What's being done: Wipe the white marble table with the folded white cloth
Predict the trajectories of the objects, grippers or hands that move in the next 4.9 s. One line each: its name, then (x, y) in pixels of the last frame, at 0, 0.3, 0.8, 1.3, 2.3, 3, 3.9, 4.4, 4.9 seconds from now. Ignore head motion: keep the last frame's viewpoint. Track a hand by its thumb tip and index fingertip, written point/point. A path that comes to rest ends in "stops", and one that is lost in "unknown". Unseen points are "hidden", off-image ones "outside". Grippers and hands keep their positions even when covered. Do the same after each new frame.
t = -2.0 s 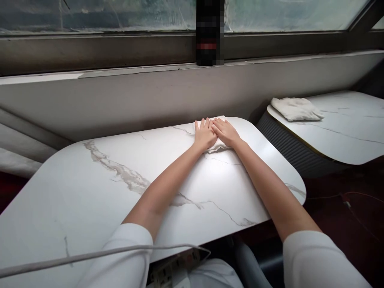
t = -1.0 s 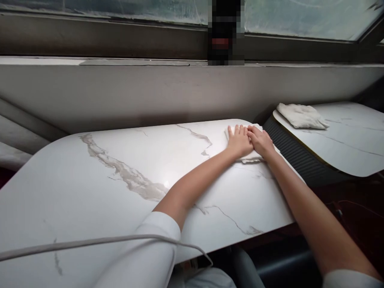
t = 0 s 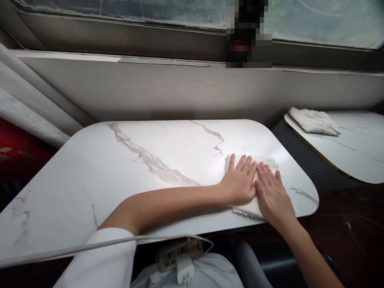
folded white cloth: (253, 187) (221, 207) (196, 132) (193, 150) (154, 133) (90, 203) (113, 138) (78, 208) (125, 157)
left hand: (258, 183)/(257, 163) (225, 201)/(227, 177) (195, 123)/(198, 118) (190, 134)/(192, 128) (149, 120)/(152, 115) (81, 182)/(98, 167) (108, 125)/(114, 119) (71, 190)/(86, 170) (116, 138)/(123, 134)
right hand: (256, 183)/(257, 162) (223, 209)/(224, 179) (195, 127)/(195, 120) (191, 144)/(191, 130) (149, 127)/(152, 116) (71, 202)/(88, 171) (104, 133)/(112, 120) (63, 213)/(74, 179) (121, 146)/(122, 134)

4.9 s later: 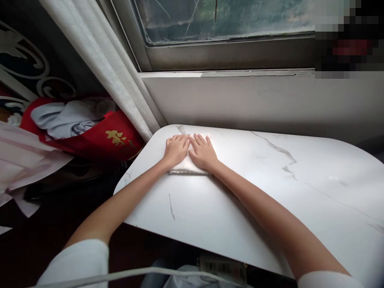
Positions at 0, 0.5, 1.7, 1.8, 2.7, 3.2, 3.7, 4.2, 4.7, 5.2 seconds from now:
folded white cloth: (190, 158) (205, 153) (253, 165) (262, 184) (280, 150) (327, 204) (355, 214) (337, 158) outside (348, 197)
left hand: (187, 140)/(190, 136) (206, 139)/(207, 131) (255, 150)/(250, 141) (267, 166)/(259, 153) (282, 140)/(279, 131) (335, 191)/(325, 171) (368, 201)/(356, 178) unknown
right hand: (190, 148)/(190, 137) (206, 144)/(208, 133) (255, 155)/(251, 143) (263, 172)/(258, 155) (285, 141)/(279, 131) (335, 192)/(324, 170) (366, 199)/(350, 176) (345, 148)/(332, 137) outside (358, 187)/(346, 166)

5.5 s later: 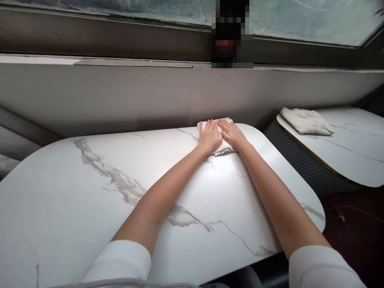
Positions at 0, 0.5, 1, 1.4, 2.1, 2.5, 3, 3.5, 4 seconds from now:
folded white cloth: (218, 138) (231, 190) (208, 233) (181, 143) (182, 208) (156, 238) (147, 149) (113, 269) (109, 182)
left hand: (219, 131)/(217, 121) (235, 182)/(230, 161) (210, 218)/(208, 187) (177, 132)/(178, 124) (178, 191)/(182, 170) (152, 210)/(154, 184) (140, 136)/(143, 128) (110, 245)/(120, 208) (101, 169)/(105, 153)
right hand: (223, 131)/(217, 122) (236, 182)/(230, 161) (213, 220)/(207, 192) (181, 136)/(179, 125) (181, 202)/(179, 176) (152, 221)/(149, 189) (142, 141)/(143, 129) (113, 261)/(106, 221) (98, 178)/(100, 157)

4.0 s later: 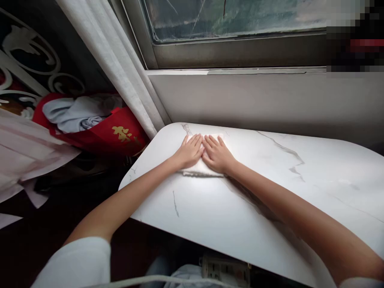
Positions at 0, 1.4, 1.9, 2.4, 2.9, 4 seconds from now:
folded white cloth: (203, 158) (176, 140) (177, 150) (155, 211) (175, 143) (197, 186)
left hand: (202, 148)/(203, 137) (174, 129)/(176, 125) (172, 139)/(175, 133) (151, 193)/(160, 174) (176, 131)/(178, 126) (197, 167)/(201, 156)
right hand: (202, 153)/(202, 139) (174, 132)/(178, 124) (172, 143)/(176, 132) (140, 215)/(154, 179) (174, 136)/(177, 127) (201, 169)/(202, 155)

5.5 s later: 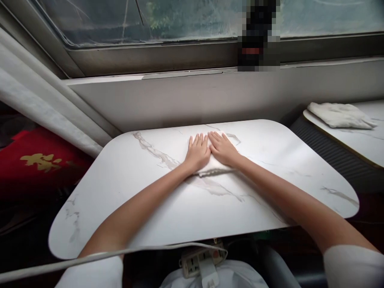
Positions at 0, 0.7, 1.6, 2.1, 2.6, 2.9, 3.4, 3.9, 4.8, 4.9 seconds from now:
folded white cloth: (211, 157) (231, 166) (244, 133) (305, 188) (285, 150) (266, 132) (299, 169) (265, 166) (254, 188) (255, 208)
left hand: (208, 147)/(206, 136) (232, 153)/(228, 141) (244, 125)/(241, 117) (313, 179)/(300, 158) (285, 141)/(279, 130) (267, 123)/(261, 116) (304, 160)/(295, 145) (267, 156)/(263, 143) (255, 178)/(252, 160) (254, 199)/(253, 176)
right hand: (210, 145)/(208, 134) (235, 155)/(229, 143) (248, 125)/(242, 119) (314, 180)/(303, 160) (286, 140)/(279, 131) (269, 123)/(261, 116) (305, 162)/(296, 147) (269, 157)/(264, 144) (257, 182)/(253, 159) (254, 204)/(253, 177)

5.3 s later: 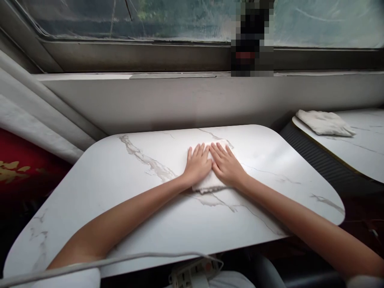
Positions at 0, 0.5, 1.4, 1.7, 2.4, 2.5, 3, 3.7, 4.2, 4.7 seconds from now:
folded white cloth: (212, 167) (203, 139) (182, 179) (178, 142) (154, 240) (149, 243) (153, 147) (78, 232) (112, 156) (109, 165)
left hand: (209, 158)/(209, 146) (200, 129)/(201, 123) (175, 162)/(174, 151) (173, 129)/(175, 125) (156, 224)/(154, 195) (149, 222)/(147, 195) (148, 133)/(150, 128) (64, 218)/(78, 194) (101, 142)/(109, 138) (99, 150)/(109, 143)
right hand: (213, 162)/(208, 147) (203, 133)/(202, 124) (176, 165)/(174, 153) (175, 132)/(175, 126) (142, 248)/(142, 201) (131, 257)/(136, 201) (145, 140)/(149, 128) (51, 238)/(67, 197) (98, 152)/(108, 136) (95, 162)/(104, 143)

